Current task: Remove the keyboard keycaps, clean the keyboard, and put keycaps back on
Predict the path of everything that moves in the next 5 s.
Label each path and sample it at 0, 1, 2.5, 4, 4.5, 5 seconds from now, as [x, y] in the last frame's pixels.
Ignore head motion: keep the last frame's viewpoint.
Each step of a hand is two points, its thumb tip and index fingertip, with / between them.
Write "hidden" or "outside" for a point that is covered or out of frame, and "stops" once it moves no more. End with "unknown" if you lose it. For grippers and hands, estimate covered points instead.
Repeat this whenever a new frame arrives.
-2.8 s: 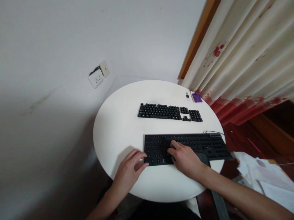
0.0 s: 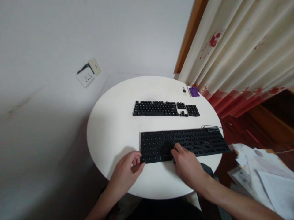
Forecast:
black keyboard base: [185, 144] [185, 144] [185, 144] [191, 153] [192, 148] [191, 147]
gray cleaning cloth with yellow edge: [202, 170] [219, 168] [180, 177] [187, 194] [189, 184] [185, 190]
left hand: [142, 162]/[141, 158] [146, 162]/[145, 152] [144, 165]/[146, 158] [148, 167]/[146, 159] [150, 166]/[148, 159] [147, 167]/[148, 160]
right hand: [178, 160]/[172, 158] [213, 152]/[208, 151] [151, 168]/[148, 167] [175, 176]/[169, 177] [171, 168]/[165, 167] [161, 178]/[154, 175]

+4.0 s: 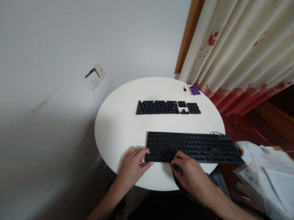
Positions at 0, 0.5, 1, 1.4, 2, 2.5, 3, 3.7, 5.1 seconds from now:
black keyboard base: [192, 147] [192, 143] stops
gray cleaning cloth with yellow edge: [188, 185] [190, 176] [186, 181] [184, 174] [228, 175] [247, 168] [219, 171] [219, 174] [216, 172]
right hand: [176, 169]/[171, 170] [173, 162]/[168, 161] [163, 171]/[157, 168] [157, 163]/[154, 162] [223, 154]/[218, 151] [242, 149]/[239, 147] [208, 155]/[203, 153] [212, 157]/[206, 157] [211, 158]/[203, 154]

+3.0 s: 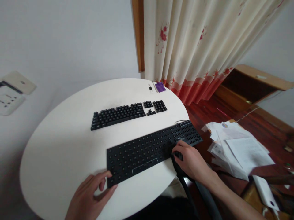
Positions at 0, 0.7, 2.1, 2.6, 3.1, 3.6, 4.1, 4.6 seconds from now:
gray cleaning cloth with yellow edge: [185, 169] [187, 171] [183, 170] [184, 173] [201, 147] [192, 143] [175, 143] [178, 143]
right hand: [175, 155]/[170, 155] [179, 156]/[174, 156] [178, 157]/[171, 156] [182, 159]/[176, 159] [194, 134]/[191, 132] [184, 131]/[181, 130] [151, 147]/[148, 149] [158, 144]/[154, 146]

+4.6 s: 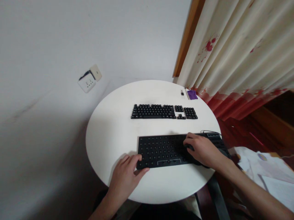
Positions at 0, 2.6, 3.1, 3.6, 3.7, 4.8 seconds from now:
black keyboard base: [182, 149] [182, 149] [182, 149] [182, 149] [181, 148] [178, 135]
gray cleaning cloth with yellow edge: [209, 154] [173, 94] [174, 92] stops
right hand: [188, 147]/[183, 148] [169, 82]/[174, 80] [170, 82]/[174, 77] [224, 132]/[224, 127] [217, 141]/[217, 134] [202, 132]/[206, 125]

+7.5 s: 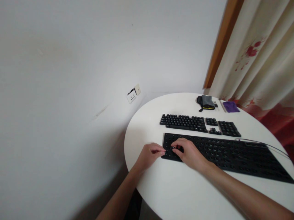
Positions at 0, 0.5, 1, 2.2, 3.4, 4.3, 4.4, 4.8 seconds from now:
small black keycap: [173, 147] [173, 148] [171, 153] stops
left hand: [164, 153]/[166, 151] [165, 153]/[167, 154] [165, 155]/[167, 156] [165, 155]/[166, 155] [163, 153]/[166, 155] [163, 153]/[164, 157] [164, 153]/[163, 159] [166, 125]/[168, 124]
right hand: [174, 149]/[171, 148] [174, 150]/[170, 149] [171, 155]/[169, 154] [170, 156]/[170, 157] [170, 154]/[170, 158] [175, 156]/[170, 160] [175, 157]/[170, 160] [180, 146]/[174, 147]

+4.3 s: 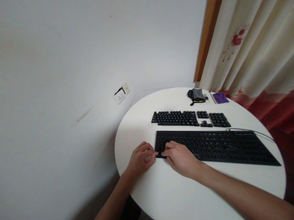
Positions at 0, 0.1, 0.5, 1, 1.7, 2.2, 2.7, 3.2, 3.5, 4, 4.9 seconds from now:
small black keycap: [160, 124] [160, 124] [160, 124] [160, 124] [160, 124] [160, 126] [160, 126] [160, 125] [168, 140] [169, 151] [169, 151]
black spacebar keycap: [170, 124] [170, 124] [170, 124] [170, 124] [170, 124] [171, 128] [171, 129] [176, 123] [185, 123] [185, 125] [185, 126]
left hand: [155, 153]/[157, 157] [156, 153]/[156, 159] [156, 123]/[159, 122] [157, 122]/[158, 121] [159, 125]/[160, 123] [160, 126]/[160, 127] [160, 126]/[161, 127] [159, 126]/[159, 126] [168, 141]/[167, 141] [170, 155]/[173, 153] [170, 153]/[171, 153]
right hand: [168, 155]/[163, 159] [168, 155]/[163, 159] [172, 144]/[166, 146] [181, 131]/[176, 131] [168, 128]/[171, 125] [174, 127]/[173, 130] [173, 128]/[172, 130] [181, 124]/[177, 122] [191, 125]/[188, 125] [190, 127]/[186, 127] [189, 128]/[185, 128]

